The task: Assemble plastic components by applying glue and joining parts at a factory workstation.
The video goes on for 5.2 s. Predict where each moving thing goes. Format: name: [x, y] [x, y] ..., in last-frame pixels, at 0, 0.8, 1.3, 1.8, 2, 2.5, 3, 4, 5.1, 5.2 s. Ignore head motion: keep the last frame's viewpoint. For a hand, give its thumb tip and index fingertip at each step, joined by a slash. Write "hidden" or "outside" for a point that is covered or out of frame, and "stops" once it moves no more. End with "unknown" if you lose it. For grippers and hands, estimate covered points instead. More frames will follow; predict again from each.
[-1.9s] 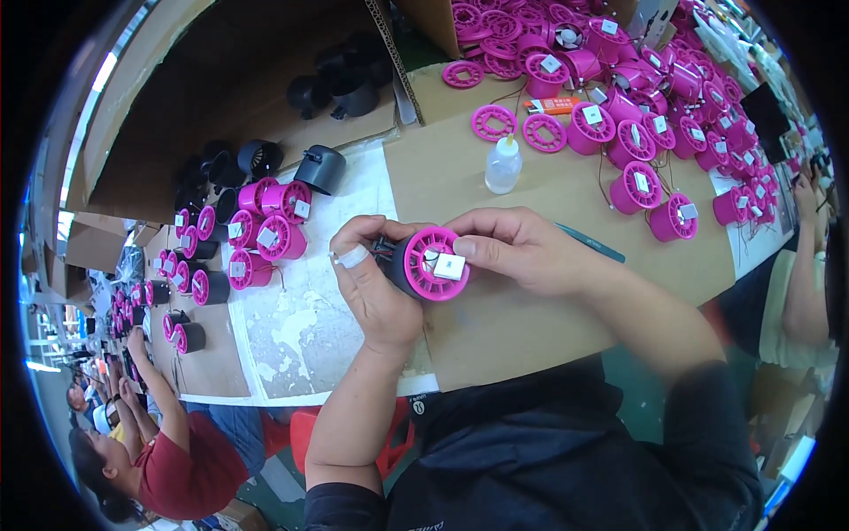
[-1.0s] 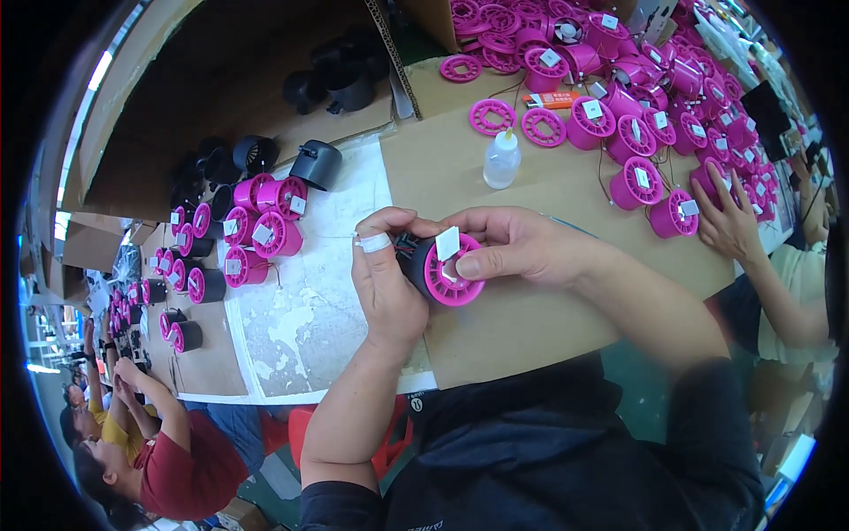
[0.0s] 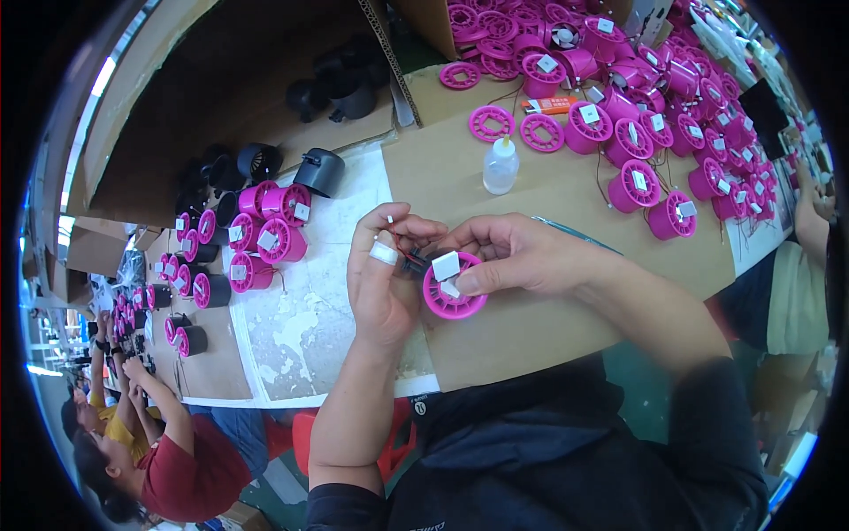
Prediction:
black housing with pink insert: [451, 281] [453, 253] [462, 224] [463, 222] [366, 269] [224, 303] stops
black cylindrical housing: [320, 171] [320, 171] [320, 171] [320, 171] [320, 171] [320, 171] [320, 171] [320, 171] [447, 261] [446, 256]
pink motor insert with wires: [634, 186] [634, 186] [634, 186] [634, 186] [634, 186] [634, 186] [634, 186] [635, 182] [572, 284] [574, 297]
pink insert with white tag: [281, 242] [281, 242] [281, 242] [281, 242] [281, 242] [281, 242] [281, 239] [320, 251] [296, 248] [296, 248]
left hand: [375, 228]/[407, 216] [376, 224]/[375, 197] [459, 258]/[431, 201] [458, 256]/[431, 201] [363, 292]/[342, 252] [218, 332]/[217, 324] [302, 254]/[272, 232] [344, 263]/[314, 229] [443, 298]/[465, 236] [463, 305]/[487, 248]
right hand: [461, 290]/[442, 256] [465, 268]/[450, 226] [475, 255]/[458, 190] [481, 253]/[462, 190] [470, 274]/[447, 229] [458, 276]/[442, 257] [459, 282]/[445, 261] [623, 190]/[639, 156] [569, 304]/[558, 253] [570, 314]/[555, 263]

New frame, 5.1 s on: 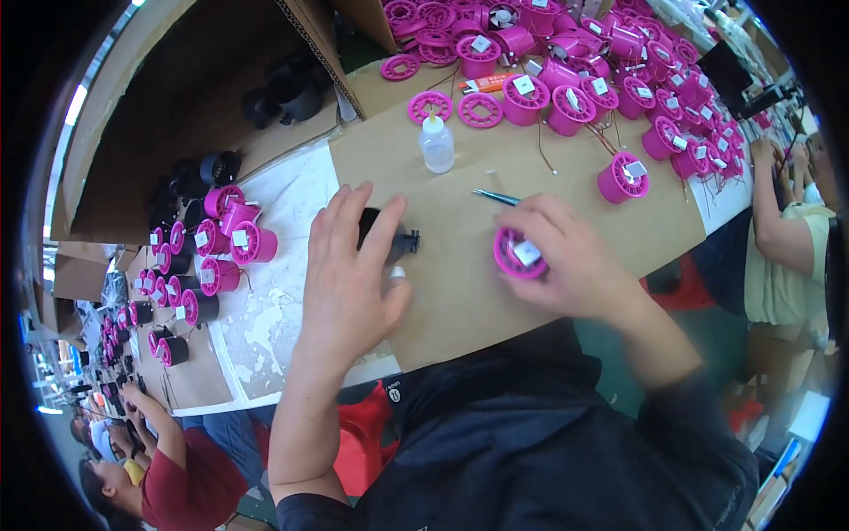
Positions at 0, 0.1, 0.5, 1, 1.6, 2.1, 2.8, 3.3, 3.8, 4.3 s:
black cylindrical housing: [381, 236] [376, 230] [371, 246] [371, 246] [365, 245] [392, 266] [387, 269] [391, 268] [386, 281] [389, 284]
pink motor insert with wires: [521, 252] [525, 265] [532, 262] [524, 255] [530, 252] [541, 238] [483, 289] [487, 219] [446, 257] [446, 266]
left hand: [391, 277]/[404, 214] [411, 282]/[424, 222] [477, 284]/[488, 255] [444, 303]/[430, 271] [386, 270]/[340, 212] [401, 294]/[367, 229] [414, 331]/[421, 288] [419, 289]/[360, 240] [419, 294]/[363, 250] [423, 292]/[363, 254]
right hand: [522, 273]/[500, 221] [525, 283]/[499, 232] [526, 288]/[508, 234] [520, 288]/[516, 221] [524, 280]/[522, 218] [532, 269]/[541, 202] [475, 319]/[471, 259] [478, 245]/[484, 185] [458, 270]/[439, 243] [454, 282]/[431, 245]

